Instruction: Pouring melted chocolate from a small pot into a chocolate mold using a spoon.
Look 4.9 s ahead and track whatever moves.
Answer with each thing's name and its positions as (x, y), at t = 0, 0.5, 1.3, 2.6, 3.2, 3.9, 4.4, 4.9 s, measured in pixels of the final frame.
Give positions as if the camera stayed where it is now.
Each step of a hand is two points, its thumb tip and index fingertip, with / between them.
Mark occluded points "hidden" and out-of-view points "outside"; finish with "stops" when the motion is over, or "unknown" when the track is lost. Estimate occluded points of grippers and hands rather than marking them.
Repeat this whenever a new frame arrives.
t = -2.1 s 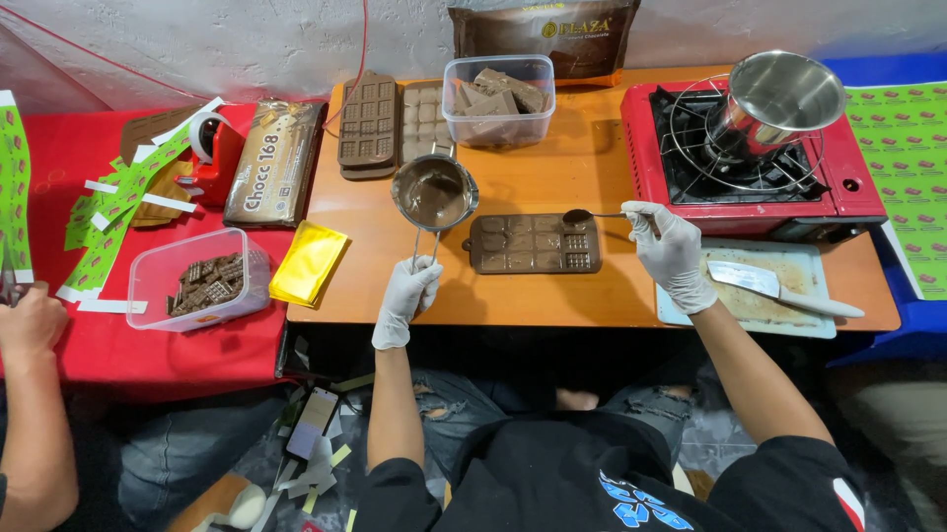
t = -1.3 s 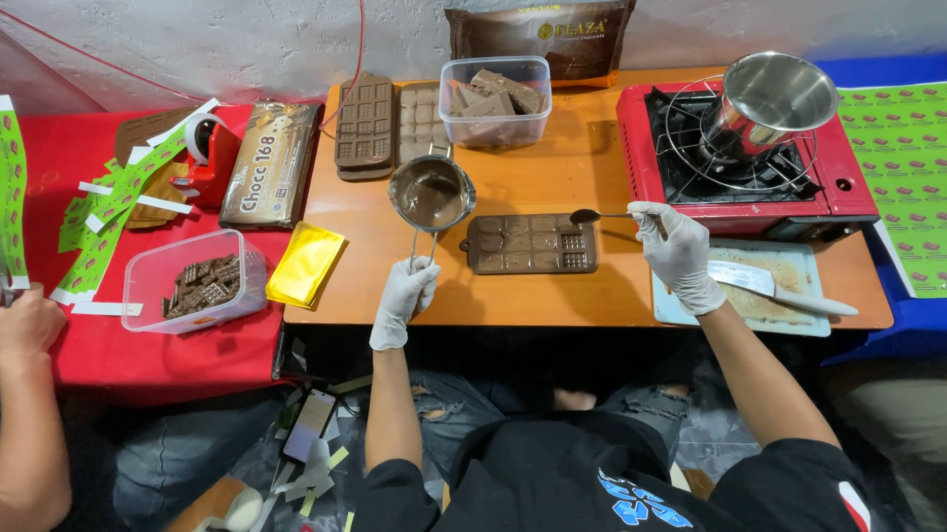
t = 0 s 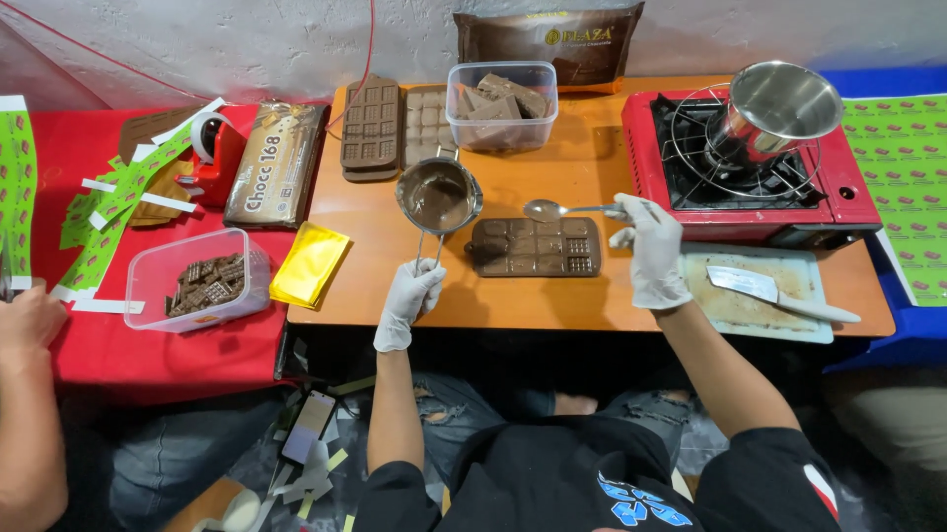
metal spoon: (577, 210) (480, 187) (465, 179) (463, 214) (457, 203) (463, 190) stops
right hand: (625, 198)/(622, 196) (502, 174)/(502, 171) (480, 182)/(475, 169) (485, 200)/(482, 201) (479, 191)/(481, 191) (489, 175)/(492, 179) (496, 174)/(494, 177) (502, 170)/(499, 172)

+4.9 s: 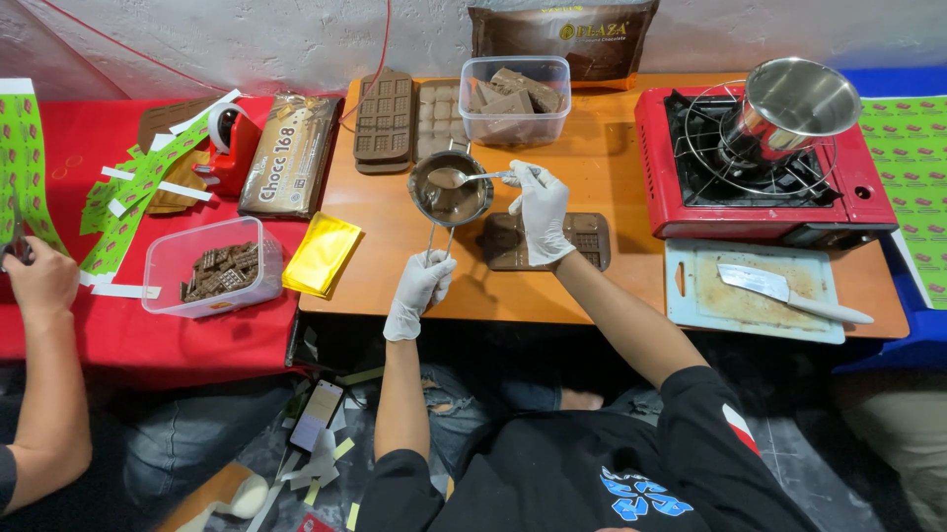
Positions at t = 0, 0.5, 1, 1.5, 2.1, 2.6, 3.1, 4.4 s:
metal spoon: (479, 177) (476, 181) (478, 183) (545, 178) (632, 226) (633, 228) (632, 232) (623, 236)
right hand: (517, 163)/(514, 165) (511, 167)/(510, 170) (517, 168)/(515, 170) (588, 167)/(585, 166) (672, 215)/(672, 218) (669, 215)/(671, 217) (656, 226)/(662, 217) (643, 238)/(640, 231)

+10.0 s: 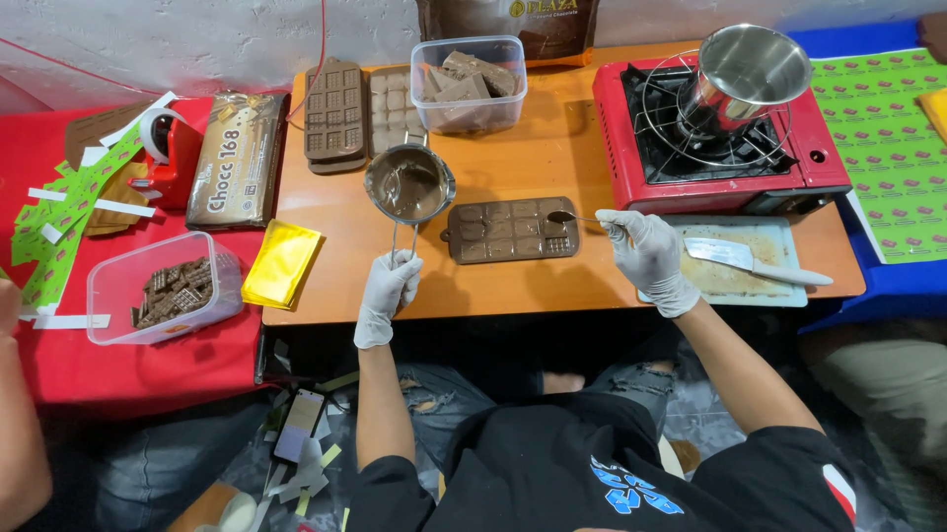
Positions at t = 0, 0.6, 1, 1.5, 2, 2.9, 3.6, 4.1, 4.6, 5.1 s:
metal spoon: (589, 219) (586, 223) (593, 225) (591, 218) (584, 217) (591, 217) (592, 223) (595, 216) (585, 218) (607, 206)
right hand: (608, 220)/(604, 217) (605, 223)/(600, 220) (612, 223)/(607, 221) (601, 214)/(601, 216) (597, 215)/(594, 215) (602, 214)/(601, 214) (603, 217)/(603, 214) (606, 213)/(606, 212) (597, 212)/(597, 213) (645, 201)/(639, 197)

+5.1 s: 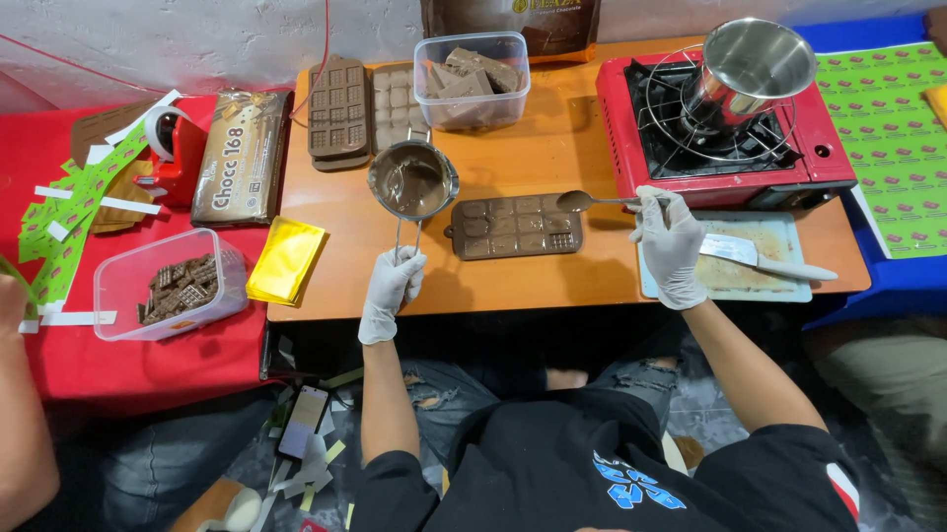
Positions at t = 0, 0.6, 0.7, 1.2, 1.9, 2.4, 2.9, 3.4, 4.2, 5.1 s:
metal spoon: (610, 201) (556, 198) (525, 185) (446, 166) (438, 191) (436, 194) (445, 177) (570, 190) (603, 228) (593, 238)
right hand: (649, 196)/(642, 192) (602, 181)/(596, 179) (569, 168)/(564, 165) (475, 152)/(470, 148) (452, 187)/(448, 181) (458, 183)/(455, 182) (481, 164)/(475, 165) (618, 178)/(611, 171) (639, 221)/(633, 209) (616, 238)/(611, 234)

